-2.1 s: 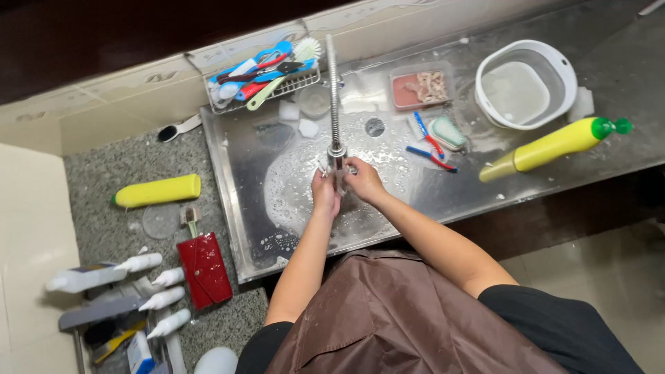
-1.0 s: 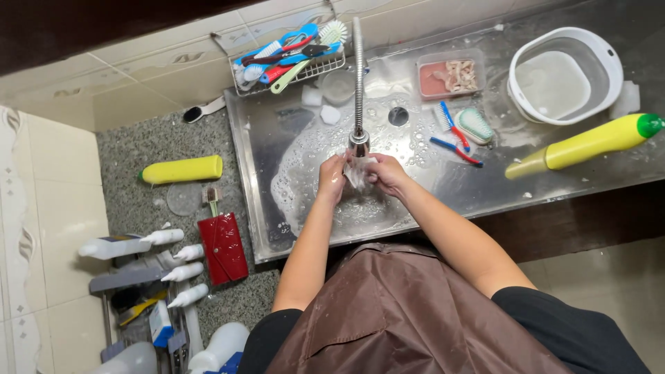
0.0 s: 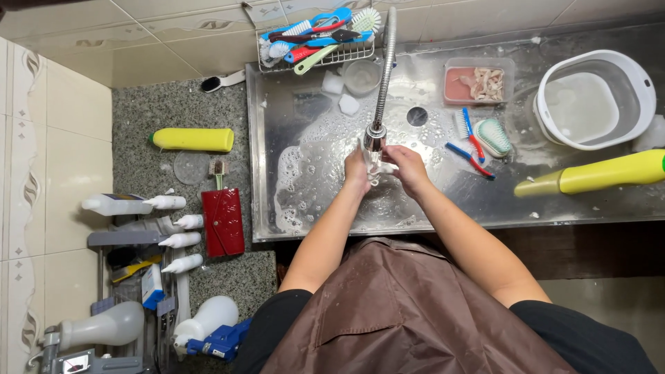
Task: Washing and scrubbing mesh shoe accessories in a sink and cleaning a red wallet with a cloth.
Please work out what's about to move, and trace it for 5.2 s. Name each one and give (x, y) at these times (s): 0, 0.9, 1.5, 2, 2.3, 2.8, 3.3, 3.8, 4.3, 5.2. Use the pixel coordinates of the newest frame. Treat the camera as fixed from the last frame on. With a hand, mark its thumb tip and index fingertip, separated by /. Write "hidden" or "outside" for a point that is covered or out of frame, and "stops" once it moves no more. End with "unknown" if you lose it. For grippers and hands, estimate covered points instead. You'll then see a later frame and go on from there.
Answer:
white shoelace: (376, 166) (367, 155) (380, 161) (394, 140) (384, 167) (365, 172) (361, 172) (371, 164) (368, 168) (344, 174)
left hand: (360, 142)/(371, 146) (359, 144)/(374, 145) (365, 139)/(375, 138) (388, 111)/(390, 122) (372, 152)/(380, 147) (364, 153)/(371, 159) (347, 151)/(346, 161) (376, 172)/(371, 160) (365, 171)/(361, 163) (326, 149)/(326, 147)
right hand: (390, 148)/(382, 149) (361, 146)/(354, 151) (391, 139)/(374, 142) (419, 153)/(411, 143) (390, 164)/(386, 160) (377, 170)/(369, 146) (380, 155)/(377, 153) (388, 155)/(382, 143) (377, 168)/(373, 165) (353, 160)/(357, 173)

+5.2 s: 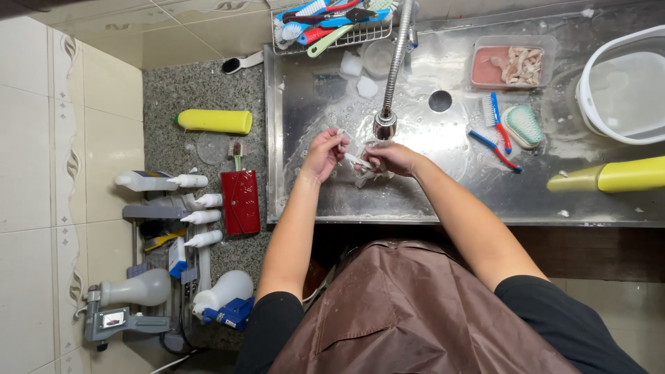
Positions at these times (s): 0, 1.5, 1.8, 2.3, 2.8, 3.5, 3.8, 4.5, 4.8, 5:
white shoelace: (356, 161) (358, 142) (368, 144) (357, 143) (329, 145) (319, 155) (317, 153) (352, 151) (395, 150) (423, 150)
left hand: (339, 135)/(339, 133) (286, 122)/(282, 124) (289, 134)/(291, 121) (272, 119)/(271, 115) (233, 122)/(229, 118) (230, 135)/(232, 132) (214, 135)/(207, 131) (245, 139)/(238, 138) (308, 145)/(311, 147) (340, 154)/(344, 152)
right hand: (366, 147)/(370, 161) (435, 141)/(446, 153) (459, 143)/(457, 152) (441, 151)/(447, 165) (424, 148)/(429, 160) (412, 157)/(418, 168) (415, 155)/(418, 165) (453, 150)/(456, 156) (490, 140)/(493, 144) (513, 131)/(513, 131)

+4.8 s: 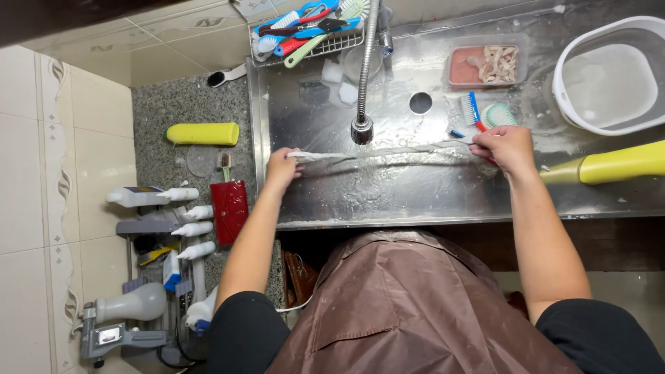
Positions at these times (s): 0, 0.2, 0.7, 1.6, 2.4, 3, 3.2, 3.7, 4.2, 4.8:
white shoelace: (382, 152) (409, 150) (419, 149) (367, 168) (375, 171) (367, 165) (354, 161) (387, 153) (364, 166) (378, 170)
left hand: (297, 151)/(300, 152) (329, 158)/(333, 156) (316, 166)/(321, 162) (358, 167)/(354, 163) (372, 176)/(372, 167) (363, 159)/(369, 164) (356, 156)/(356, 162) (378, 141)/(378, 151) (366, 147)/(367, 153) (374, 138)/(377, 140)
right hand: (476, 137)/(479, 141) (495, 127)/(496, 127) (537, 123)/(536, 120) (390, 157)/(391, 152) (383, 167)/(377, 161) (376, 156)/(369, 153) (369, 140)/(364, 138) (414, 140)/(410, 135) (378, 153)/(368, 143) (384, 150)/(376, 149)

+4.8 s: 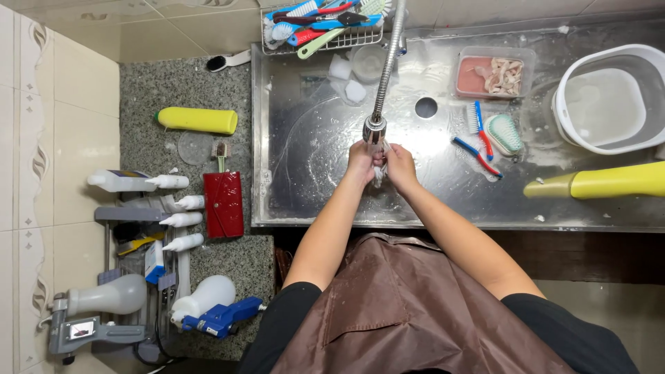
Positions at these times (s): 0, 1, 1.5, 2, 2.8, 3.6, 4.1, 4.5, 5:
white shoelace: (378, 169) (370, 152) (379, 153) (373, 154) (376, 161) (385, 159) (383, 165) (364, 149) (381, 165)
left hand: (376, 138)/(380, 140) (353, 151)/(358, 137) (377, 134)/(380, 133) (368, 136)/(376, 127) (369, 145)/(370, 142) (357, 134)/(381, 131) (379, 134)/(387, 142) (349, 130)/(352, 124) (369, 139)/(374, 136)
right hand: (387, 150)/(379, 149) (371, 158)/(369, 157) (378, 148)/(373, 162) (378, 153)/(378, 157) (378, 151)/(377, 161) (398, 156)/(393, 161) (398, 136)/(382, 145) (365, 158)/(366, 159) (385, 169)/(382, 170)

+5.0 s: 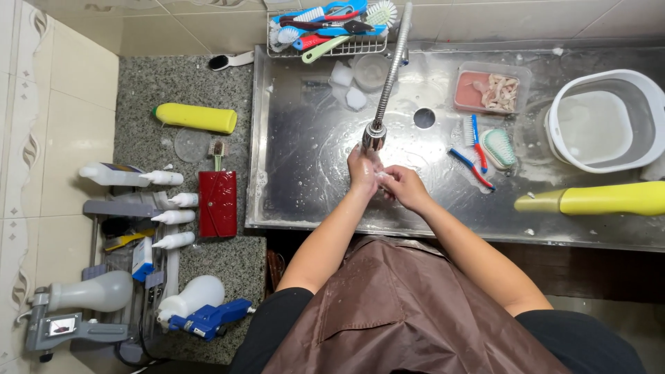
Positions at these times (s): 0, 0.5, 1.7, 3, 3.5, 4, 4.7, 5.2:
left hand: (367, 146)/(373, 144) (371, 148)/(379, 144) (343, 132)/(368, 134) (375, 146)/(378, 146) (370, 147)/(377, 155) (351, 125)/(370, 127) (357, 140)/(368, 139) (363, 145)/(371, 154)
right hand: (382, 177)/(378, 177) (379, 164)/(378, 156) (389, 164)/(383, 166) (391, 170)/(391, 166) (399, 145)/(381, 151) (379, 131)/(365, 138) (385, 154)/(379, 164) (398, 104)/(412, 94)

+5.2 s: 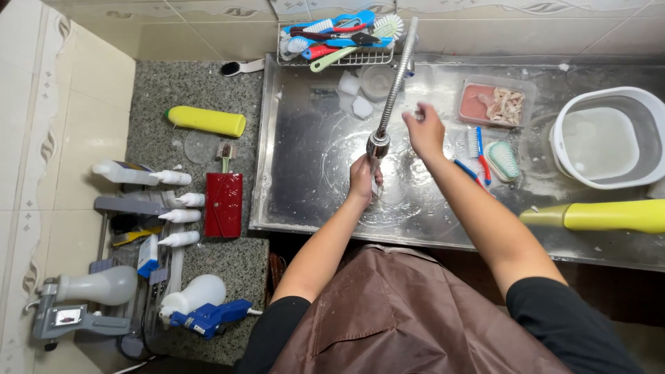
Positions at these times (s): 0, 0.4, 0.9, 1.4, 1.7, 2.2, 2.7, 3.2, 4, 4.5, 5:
white shoelace: (375, 183) (351, 168) (339, 159) (345, 156) (350, 162) (361, 175) (396, 183) (438, 131) (437, 163) (417, 183) (288, 328)
left hand: (368, 153)/(376, 162) (344, 150)/(353, 161) (331, 130)/(335, 146) (336, 106)/(335, 128) (340, 114)/(338, 134) (347, 131)/(351, 152) (393, 144)/(399, 153) (439, 74)/(438, 107) (441, 167)/(438, 154) (419, 183)/(411, 170) (275, 330)/(273, 324)
right hand: (404, 114)/(419, 104) (390, 66)/(410, 69) (432, 93)/(424, 105) (436, 160)/(438, 172) (424, 172)/(421, 172) (422, 189)/(429, 182) (390, 191)/(389, 178) (420, 135)/(432, 141) (465, 174)/(446, 159) (441, 188)/(431, 176) (399, 215)/(399, 203)

